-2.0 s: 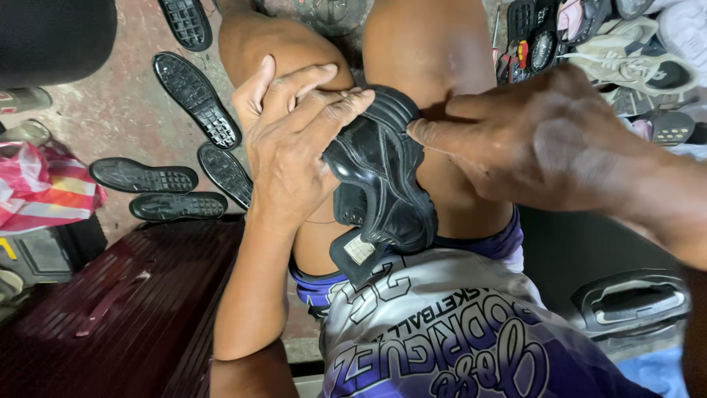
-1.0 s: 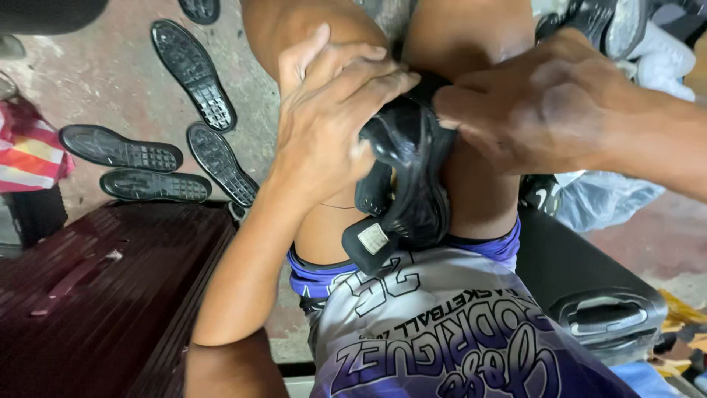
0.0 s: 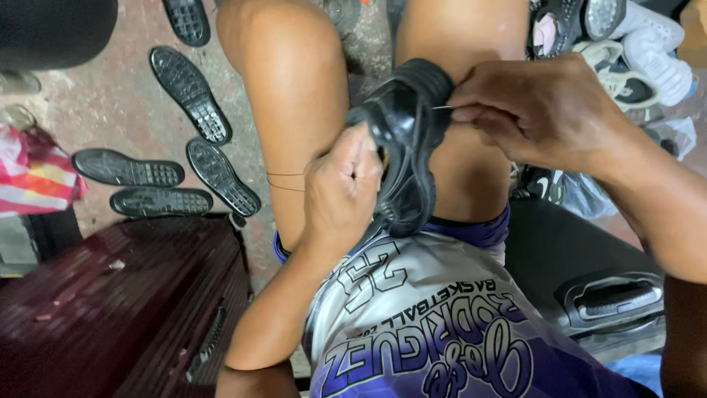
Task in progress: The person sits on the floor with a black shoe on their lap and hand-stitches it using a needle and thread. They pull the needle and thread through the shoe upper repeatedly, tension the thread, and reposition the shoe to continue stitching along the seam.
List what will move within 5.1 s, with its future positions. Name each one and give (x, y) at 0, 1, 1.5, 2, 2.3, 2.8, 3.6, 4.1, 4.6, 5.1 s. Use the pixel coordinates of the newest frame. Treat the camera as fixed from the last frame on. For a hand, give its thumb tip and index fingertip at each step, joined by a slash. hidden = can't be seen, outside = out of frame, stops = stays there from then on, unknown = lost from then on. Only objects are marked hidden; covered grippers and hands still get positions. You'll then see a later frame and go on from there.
black chunky shoe: (407, 149) (393, 149) (399, 145) (412, 107) (439, 169) (432, 171) (420, 167) (410, 157) (379, 164) (374, 161)
stitching awl with brass-colored handle: (451, 107) (493, 83) (513, 70) (544, 88) (530, 99) (508, 117) hidden hidden (447, 105) (438, 107)
black thread: (287, 179) (407, 109) (469, 73) (478, 85) (499, 132) (459, 138) (463, 72) (439, 128) (326, 198) (294, 156)
left hand: (370, 145)/(374, 144) (364, 140)/(370, 148) (370, 136)/(375, 138) (466, 128)/(458, 94) (440, 99)/(439, 84) (451, 141)/(459, 31) (454, 148)/(426, 5) (426, 143)/(403, 49) (288, 172)/(303, 184) (238, 179)/(220, 213)
right hand: (469, 111)/(463, 100) (452, 113)/(457, 100) (475, 95)/(532, 54) (496, 103)/(562, 89) (455, 153)/(467, 107) (467, 137)/(481, 128) (642, 48)/(654, 33) (453, 115)/(449, 82) (399, 149)/(422, 76) (379, 146)/(409, 80)

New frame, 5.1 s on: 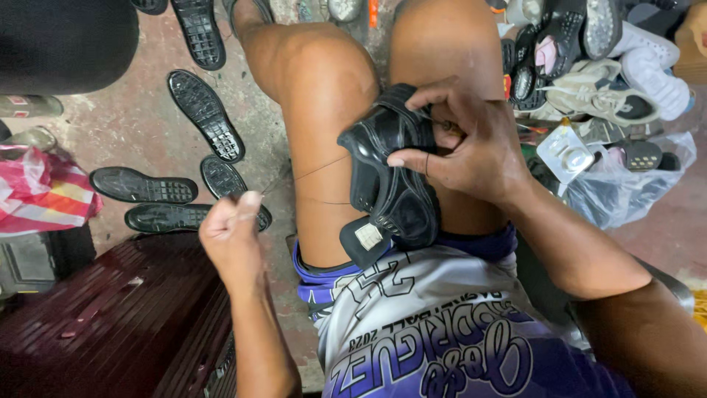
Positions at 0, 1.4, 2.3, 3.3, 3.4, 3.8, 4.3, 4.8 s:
black chunky shoe: (389, 177) (396, 173) (387, 164) (394, 167) (397, 172) (430, 166) (426, 165) (413, 159)
stitching awl with brass-colored handle: (449, 127) (480, 127) hidden (533, 103) (554, 110) (531, 169) (476, 151) hidden
black thread: (309, 172) (319, 172) (330, 185) (458, 150) (462, 148) (456, 183) stops
left hand: (257, 195)/(240, 228) (288, 176)/(306, 204) (312, 184)/(285, 219) (312, 168)/(305, 129) (357, 153)/(367, 108) (408, 123)/(437, 106) (424, 133)/(437, 104) (398, 132)/(427, 104)
right hand: (394, 162)/(422, 103) (451, 137)/(465, 129) (420, 88)/(430, 112) (561, 57)/(521, 77) (590, 62)/(540, 87) (503, 160)/(496, 139) (486, 162)/(469, 140) (511, 155)/(467, 143)

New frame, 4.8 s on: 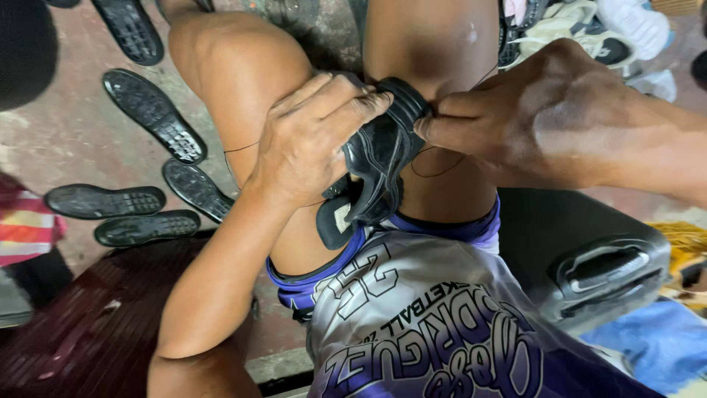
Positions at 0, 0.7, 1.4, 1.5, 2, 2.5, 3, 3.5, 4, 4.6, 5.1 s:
black chunky shoe: (378, 157) (363, 149) (362, 161) (362, 161) (346, 154) (392, 143) (413, 138) (418, 133) (424, 135) (406, 134) (372, 137)
stitching awl with brass-colored handle: hidden hidden hidden hidden hidden (501, 115) (530, 127) (541, 120) (558, 116) (529, 130) (424, 154)
black thread: (436, 171) (436, 171) (436, 171) (436, 171) (436, 171) (313, 212) (240, 237) (387, 162) (238, 244) (238, 251) (262, 227)
left hand: (356, 129)/(384, 94) (346, 124)/(363, 86) (349, 128)/(359, 97) (350, 130)/(359, 98) (328, 130)/(330, 84) (266, 245)/(262, 239) (343, 211)/(327, 200) (366, 233)/(324, 200) (341, 261)/(342, 255) (319, 244)/(340, 250) (357, 157)/(353, 182)
right hand: (487, 139)/(438, 129) (460, 134)/(423, 111) (432, 128)/(418, 118) (430, 131)/(416, 121) (411, 121)/(413, 108) (469, 123)/(471, 119) (495, 126)/(497, 123) (507, 120)/(507, 118) (521, 117)/(521, 113) (505, 128)/(496, 128) (433, 162)/(438, 154)

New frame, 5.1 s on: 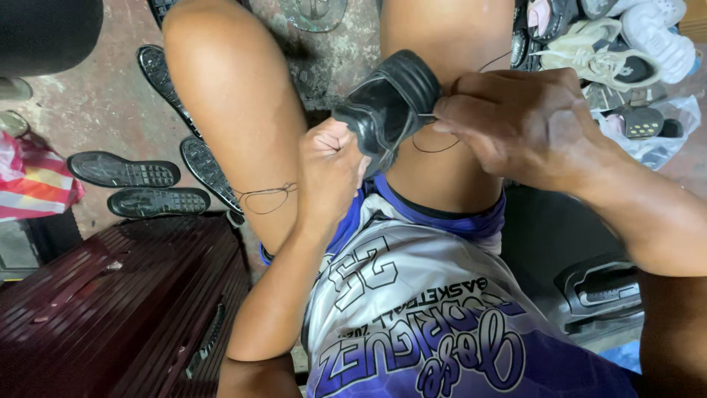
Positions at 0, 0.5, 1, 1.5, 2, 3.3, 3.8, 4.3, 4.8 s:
black chunky shoe: (384, 108) (377, 106) (374, 109) (370, 105) (371, 110) (371, 103) (401, 109) (389, 109) (357, 128)
stitching awl with brass-colored handle: (433, 115) (416, 111) (454, 95) (490, 80) (501, 98) (471, 172) hidden hidden hidden
black thread: (267, 197) (264, 194) (267, 197) (431, 112) (430, 117) (434, 126) (476, 73) (449, 117) (440, 112)
left hand: (367, 126)/(361, 150) (367, 127)/(360, 142) (360, 140)/(350, 164) (358, 132)/(357, 154) (356, 148)/(332, 122) (393, 153)/(400, 87) (435, 165)/(369, 48) (432, 161)/(366, 41) (299, 178)/(298, 143)
right hand: (441, 125)/(447, 115) (446, 113)/(429, 109) (445, 126)/(444, 114) (465, 102)/(530, 69) (469, 118)/(541, 105) (474, 193)/(470, 187) unknown

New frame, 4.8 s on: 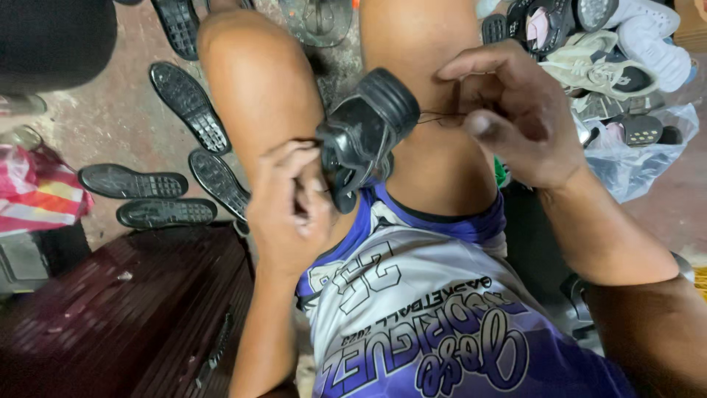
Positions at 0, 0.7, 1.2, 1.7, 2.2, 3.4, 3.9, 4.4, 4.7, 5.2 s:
black chunky shoe: (362, 133) (363, 125) (401, 124) (392, 141) (394, 139) (394, 119) (386, 124) (393, 120) (388, 121) (386, 109)
stitching awl with brass-colored handle: hidden (445, 123) (456, 127) (467, 132) (478, 137) (500, 146) (497, 141) (507, 134) hidden hidden
black thread: (440, 116) (426, 129) (397, 149) (369, 169) (306, 179) (455, 128) (442, 140) (467, 112) (482, 85) (463, 78)
left hand: (308, 181)/(307, 148) (348, 159)/(347, 151) (386, 166)/(389, 151) (294, 202)/(312, 202) (208, 204)/(197, 236) (378, 136)/(383, 133) (362, 155)/(373, 127) (375, 146)/(373, 149) (372, 151)/(352, 176) (361, 146)/(374, 130)
right hand: (467, 119)/(454, 68) (405, 158)/(397, 81) (414, 182)/(425, 95) (415, 187)/(428, 102) (421, 178)/(434, 95) (454, 182)/(460, 69) (460, 158)/(477, 151) (518, 92)/(510, 117) (465, 104)/(472, 134) (525, 49)/(509, 82)

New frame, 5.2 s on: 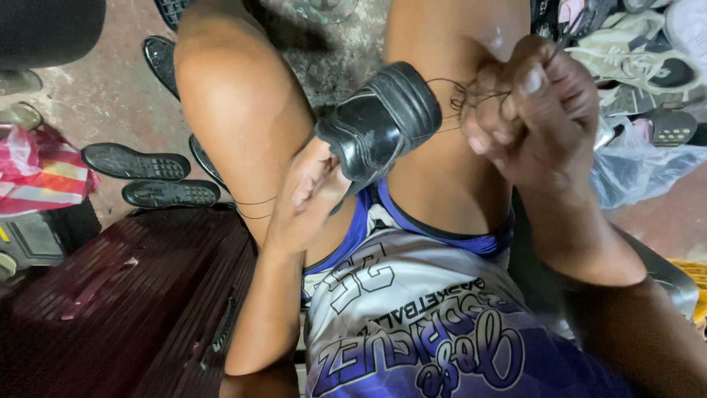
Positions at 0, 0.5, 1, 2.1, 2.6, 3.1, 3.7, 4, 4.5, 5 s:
black chunky shoe: (378, 124) (372, 134) (375, 139) (366, 122) (368, 123) (366, 125) (358, 133) (382, 132) (354, 119) (354, 131)
stitching awl with brass-colored handle: hidden hidden (425, 160) hidden (462, 161) (475, 154) (490, 145) (498, 141) (500, 124) (473, 140)
black thread: (462, 102) (477, 98) (477, 98) (477, 98) (477, 98) (477, 98) (312, 189) (251, 222) (226, 214) (223, 216)
left hand: (349, 165)/(364, 146) (356, 156)/(370, 150) (368, 165)/(371, 155) (378, 166)/(356, 169) (379, 165)/(349, 177) (380, 165)/(353, 175) (344, 202)/(341, 184) (162, 242)/(176, 252) (351, 172)/(345, 142) (316, 171)/(334, 173)
right hand: (536, 75)/(516, 108) (532, 130)/(521, 125) (448, 167)/(431, 152) (458, 177)/(421, 141) (445, 165)/(428, 150) (429, 167)/(426, 159) (437, 156)/(441, 142) (461, 138)/(470, 140) (456, 123)/(470, 132) (439, 141)/(446, 140)

